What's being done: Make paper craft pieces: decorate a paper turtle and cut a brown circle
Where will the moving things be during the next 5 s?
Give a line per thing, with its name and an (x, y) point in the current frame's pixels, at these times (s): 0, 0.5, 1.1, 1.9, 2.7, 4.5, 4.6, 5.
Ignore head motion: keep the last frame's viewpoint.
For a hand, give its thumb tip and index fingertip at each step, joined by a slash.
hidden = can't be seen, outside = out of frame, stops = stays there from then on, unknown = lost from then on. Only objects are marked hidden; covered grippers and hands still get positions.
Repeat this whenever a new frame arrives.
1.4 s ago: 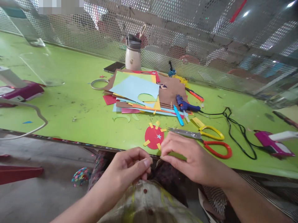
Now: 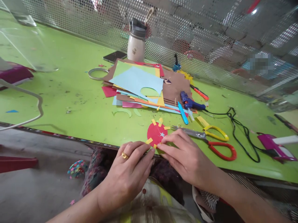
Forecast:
blue hot glue gun: (189, 102) (189, 102) (189, 102) (189, 102) (189, 102) (187, 98) (187, 99) (229, 84)
right hand: (166, 153)/(158, 150) (164, 154)/(156, 147) (170, 153)/(161, 143) (163, 158)/(155, 147) (165, 155)/(156, 147) (183, 103)/(183, 100) (185, 104)/(185, 100) (223, 92)/(212, 93)

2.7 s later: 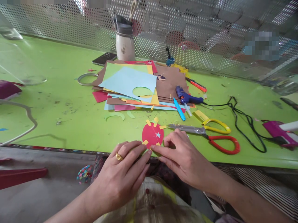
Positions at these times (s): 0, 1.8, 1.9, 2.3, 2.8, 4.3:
blue hot glue gun: (185, 97) (180, 95) (181, 96) (222, 74) (183, 137) (184, 139)
right hand: (162, 157)/(152, 150) (179, 99)/(180, 95) (182, 99)/(182, 95) (219, 82)/(208, 85) (188, 147)/(181, 142) (188, 151)/(181, 145)

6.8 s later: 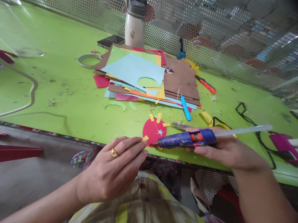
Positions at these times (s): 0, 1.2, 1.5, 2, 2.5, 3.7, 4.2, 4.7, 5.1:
blue hot glue gun: (188, 139) (188, 139) (195, 140) (223, 95) (195, 99) (201, 105) stops
small yellow paper tail piece: (147, 149) (147, 149) (147, 148) (143, 147) (142, 146) hidden hidden hidden hidden
left hand: (134, 163)/(147, 154) (134, 163)/(148, 154) (135, 163)/(148, 154) (129, 161)/(144, 153) (129, 158)/(145, 152) (134, 158)/(146, 151) (131, 159)/(140, 147) (128, 160)/(141, 150) (135, 154)/(143, 149)
right hand: (191, 151)/(184, 147) (191, 150)/(185, 146) (197, 151)/(188, 143) (216, 103)/(215, 100) (196, 102)/(199, 101) (153, 156)/(152, 160) (144, 163)/(150, 164) (143, 167)/(151, 165) (152, 159)/(160, 164)

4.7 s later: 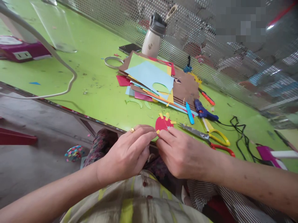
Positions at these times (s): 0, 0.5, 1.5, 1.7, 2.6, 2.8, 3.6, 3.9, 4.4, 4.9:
small yellow paper tail piece: hidden hidden hidden hidden hidden hidden (173, 141) (173, 141) (172, 143) (181, 125)
left hand: (145, 145)/(158, 137) (151, 142)/(158, 138) (152, 138)/(160, 134) (150, 140)/(161, 134) (150, 139)/(161, 136) (150, 139)/(160, 135) (169, 147)/(172, 151) (170, 145)/(170, 152) (169, 143)/(171, 150) (147, 124)/(152, 121)
right hand: (157, 152)/(162, 153) (165, 147)/(169, 153) (166, 139)/(164, 144) (167, 143)/(164, 147) (164, 147)/(165, 156) (165, 145)/(165, 154) (174, 143)/(174, 149) (178, 141)/(173, 147) (174, 143)/(174, 147) (185, 125)/(184, 128)

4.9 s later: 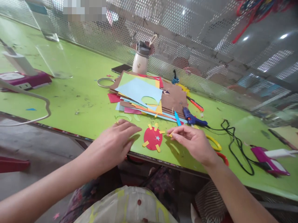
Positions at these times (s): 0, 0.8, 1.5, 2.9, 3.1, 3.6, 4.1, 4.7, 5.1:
paper turtle with red underside: (153, 138) (157, 136) (169, 121) (164, 126) (167, 127) (171, 137) (174, 142) (177, 129) (176, 132)
small yellow paper tail piece: (169, 135) (166, 141) (189, 111) (176, 112) (178, 110) (179, 122) (178, 124) (174, 118) (173, 122)
left hand: (135, 137)/(141, 134) (153, 144)/(146, 146) (161, 115)/(166, 120) (167, 115)/(160, 119) (166, 115)/(165, 117) (174, 121)/(178, 121) (174, 127)/(172, 130) (168, 124)/(180, 124) (166, 127)/(177, 128)
right hand: (172, 135)/(172, 137) (169, 140)/(168, 144) (192, 111)/(191, 115) (178, 112)/(177, 116) (179, 110)/(178, 113) (181, 128)/(185, 116) (179, 129)/(178, 123) (178, 119)/(177, 124) (173, 122)/(175, 125)

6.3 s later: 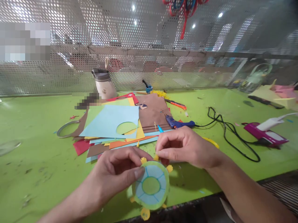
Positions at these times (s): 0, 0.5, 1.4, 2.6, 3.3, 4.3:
right hand: (157, 157)/(160, 160) (156, 159)/(160, 161) (156, 162)/(160, 163) stops

